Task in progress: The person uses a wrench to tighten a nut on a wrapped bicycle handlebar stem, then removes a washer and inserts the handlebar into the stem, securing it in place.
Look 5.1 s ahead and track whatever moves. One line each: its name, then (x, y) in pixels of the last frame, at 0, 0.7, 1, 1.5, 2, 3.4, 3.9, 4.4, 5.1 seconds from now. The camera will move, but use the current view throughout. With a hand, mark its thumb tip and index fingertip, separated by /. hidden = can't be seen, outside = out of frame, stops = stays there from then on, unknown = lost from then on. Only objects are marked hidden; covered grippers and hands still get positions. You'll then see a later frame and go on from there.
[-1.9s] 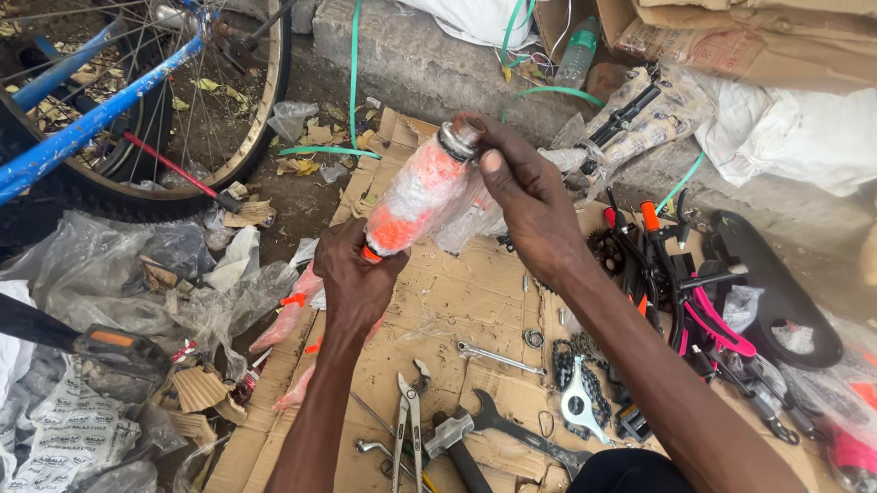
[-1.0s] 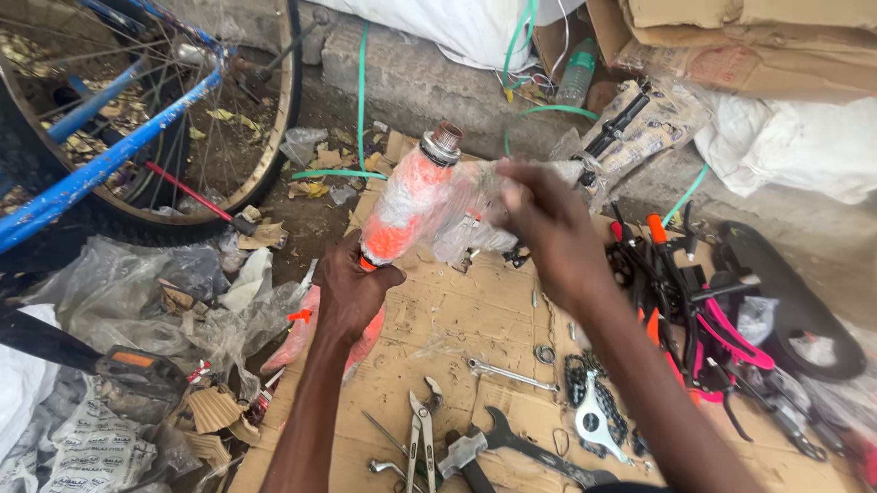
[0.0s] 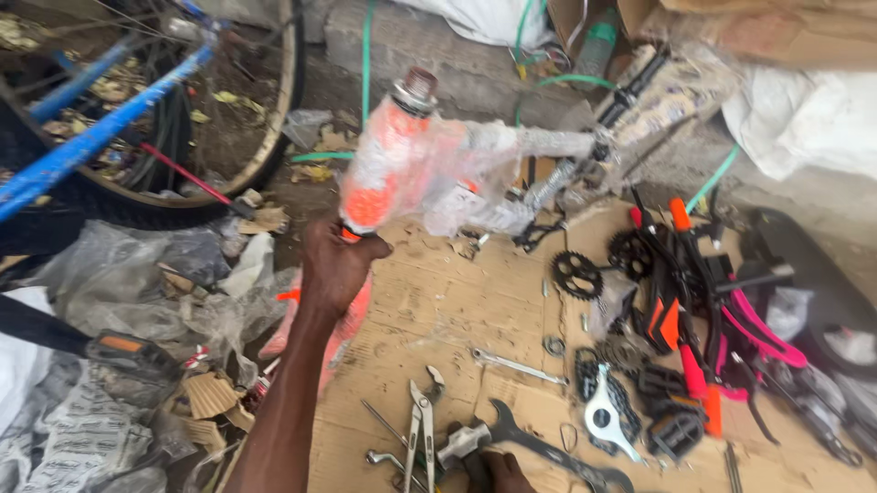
plastic-wrapped orange bicycle frame with fork: (441, 171) (444, 188) (442, 186) (441, 188) (445, 189) (446, 185) (448, 183) (455, 181) (459, 182)
steel hammer with black handle: (470, 452) (543, 189) (513, 175) (519, 175) (534, 170) (551, 179) (525, 237) (486, 434) (473, 433)
left hand: (385, 249)/(380, 231) (395, 264)/(387, 234) (395, 264)/(387, 235) (397, 264)/(385, 238) (396, 265)/(384, 242) (397, 263)/(382, 235) (399, 260)/(384, 225) stops
right hand: (472, 474)/(482, 449) (534, 189)/(531, 185) (511, 170)/(504, 168) (519, 172)/(512, 172) (530, 170)/(527, 169) (546, 178)/(540, 171) (523, 243)/(516, 241) (496, 437)/(517, 424) (468, 464)/(481, 441)

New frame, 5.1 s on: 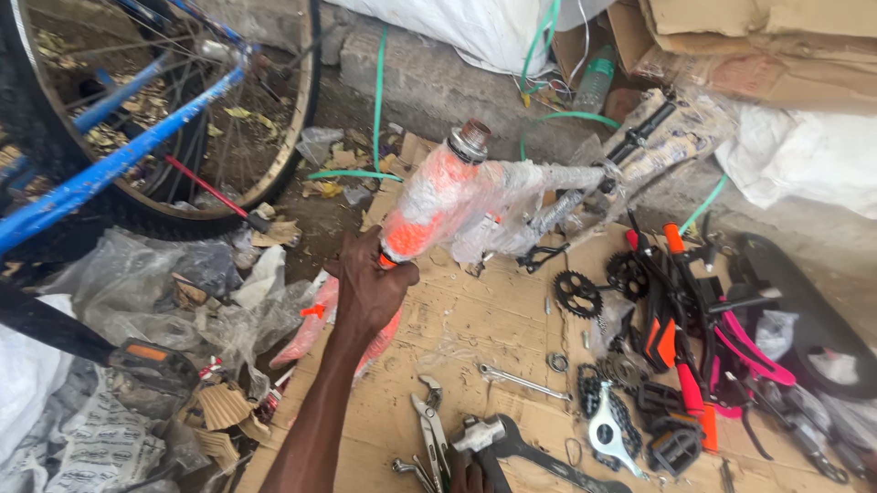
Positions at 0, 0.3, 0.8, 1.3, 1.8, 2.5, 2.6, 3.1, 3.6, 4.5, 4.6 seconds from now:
plastic-wrapped orange bicycle frame with fork: (473, 203) (473, 204) (482, 222) (500, 238) (487, 215) (487, 225) stops
silver slip-joint pliers: (432, 435) (487, 399) (640, 297) hidden (614, 104) (589, 87) (584, 59) (486, 98) outside outside outside
silver threaded headset nut: (467, 145) (467, 145) (467, 145) (467, 145) (477, 158) (469, 187) (470, 182) (469, 196) (465, 211) stops
left hand: (415, 272)/(403, 253) (413, 273)/(401, 255) (405, 297)/(387, 260) (406, 313)/(392, 277) (404, 281)/(393, 261) (407, 283)/(396, 270) stops

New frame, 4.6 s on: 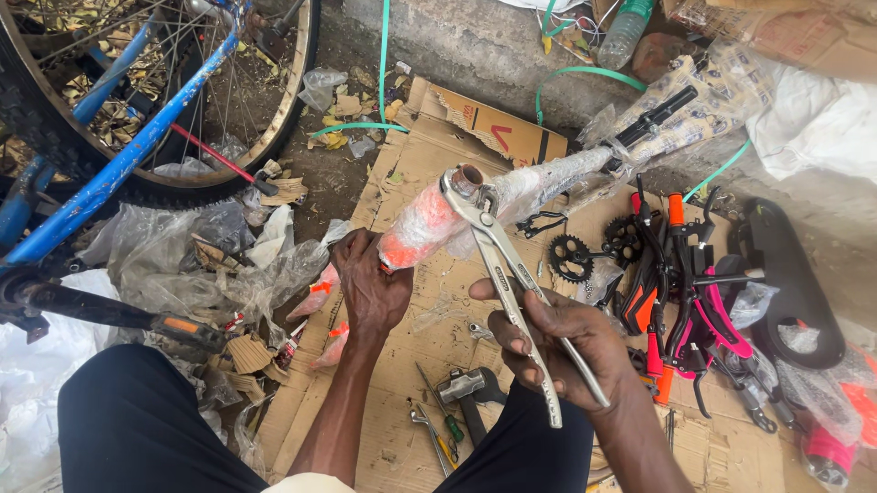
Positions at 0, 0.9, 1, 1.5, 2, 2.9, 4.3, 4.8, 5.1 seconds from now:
plastic-wrapped orange bicycle frame with fork: (486, 205) (492, 207) (494, 208) (489, 204) (493, 206) (483, 205) (493, 195) (497, 193) (499, 188)
silver slip-joint pliers: (508, 271) (449, 268) (417, 274) (492, 270) (473, 262) (495, 259) (432, 397) hidden hidden
left hand: (406, 259)/(393, 245) (407, 266)/(395, 250) (407, 267)/(395, 251) (403, 261)/(389, 246) (404, 266)/(387, 250) (398, 265)/(384, 253) (412, 257)/(391, 239) (426, 256)/(405, 237) (426, 248)/(406, 230)
right hand: (537, 296)/(479, 294) (474, 287)/(446, 322) (418, 270)/(375, 283) (506, 287)/(472, 326) (479, 312)/(472, 358) (502, 285)/(500, 340) (427, 404)/(423, 406) (501, 278)/(501, 247) (501, 266)/(504, 239)

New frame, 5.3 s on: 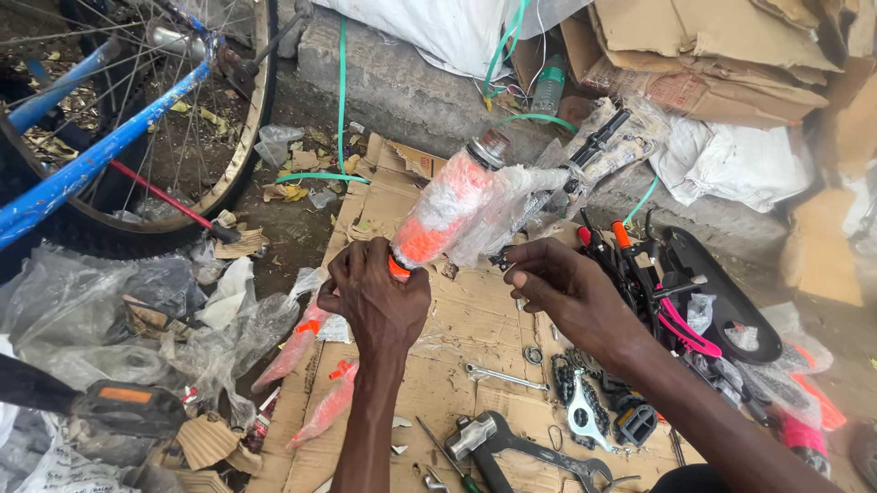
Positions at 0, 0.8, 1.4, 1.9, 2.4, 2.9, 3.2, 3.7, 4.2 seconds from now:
plastic-wrapped orange bicycle frame with fork: (482, 205) (432, 218) (393, 210) (385, 214) (385, 210) (395, 202) (438, 205) (454, 205) (465, 202)
small black locknut: hidden hidden hidden hidden hidden hidden hidden (535, 142) (482, 123)
shiny teardrop-shaped ring spanner: (584, 415) (584, 415) (590, 435) (594, 458) stops
left hand: (415, 275)/(391, 261) (359, 264)/(351, 244) (317, 266)/(326, 256) (308, 283)/(310, 270) (308, 286)/(304, 269) (316, 281)/(301, 261) (371, 276)/(351, 250) (390, 269)/(365, 260) (398, 268)/(375, 256)
right hand: (516, 283)/(510, 265) (565, 372)/(557, 372) (545, 411)/(561, 389) (586, 370)/(584, 357) (558, 356)/(574, 363) (556, 328)/(561, 320) (559, 329)/(556, 336) (539, 161)/(546, 153) (493, 143)/(466, 116)

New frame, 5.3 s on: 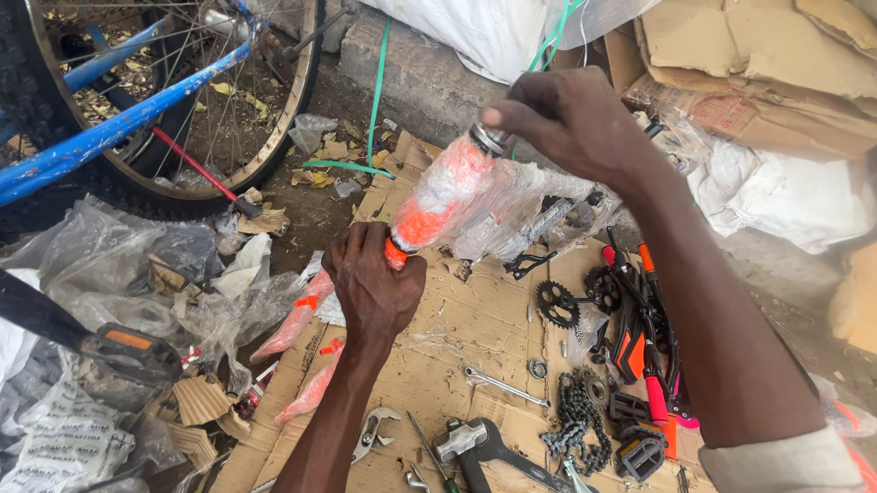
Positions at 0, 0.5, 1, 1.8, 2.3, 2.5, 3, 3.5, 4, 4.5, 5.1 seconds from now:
right hand: (493, 121)/(529, 136) (538, 73)/(548, 59) (522, 107)/(512, 49) (500, 131)/(499, 43) (543, 66)/(533, 31) (517, 129)/(513, 49) (501, 106)/(513, 46) (499, 126)/(487, 105) (477, 117)/(491, 116) (508, 100)/(522, 126) (496, 111)/(489, 110)

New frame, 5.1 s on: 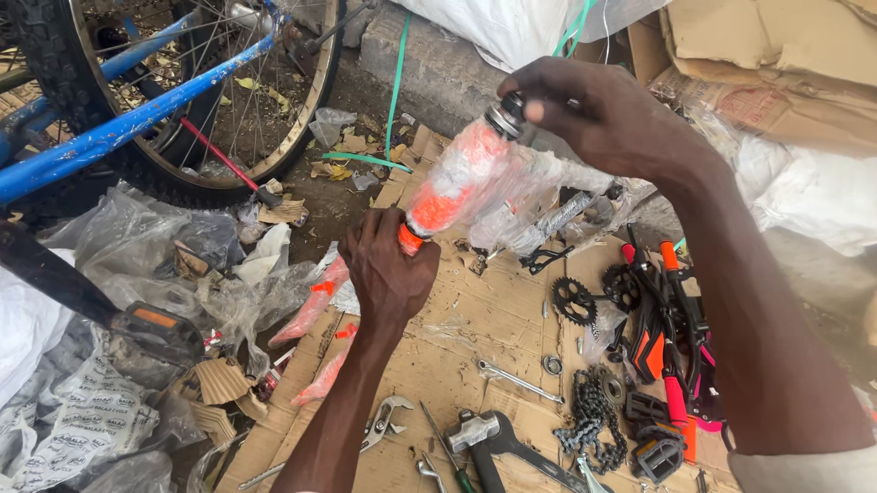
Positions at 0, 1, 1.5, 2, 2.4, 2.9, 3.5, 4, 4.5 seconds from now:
plastic-wrapped orange bicycle frame with fork: (493, 188) (496, 184) (488, 192) (485, 219) (489, 175) (480, 192) (472, 182) (461, 175) (487, 185)
large black flat wrench: (539, 460) (539, 460) (539, 460) (539, 460) (525, 455) (524, 460) (650, 487) (666, 403) (628, 214)
left hand: (426, 246)/(405, 229) (424, 245)/(402, 225) (417, 233)/(395, 214) (408, 234)/(394, 201) (412, 240)/(390, 214) (410, 245)/(384, 217) (405, 220)/(384, 206) (397, 217)/(373, 201) (463, 197)/(391, 136)
right hand: (514, 98)/(507, 99) (506, 113)/(522, 108) unknown

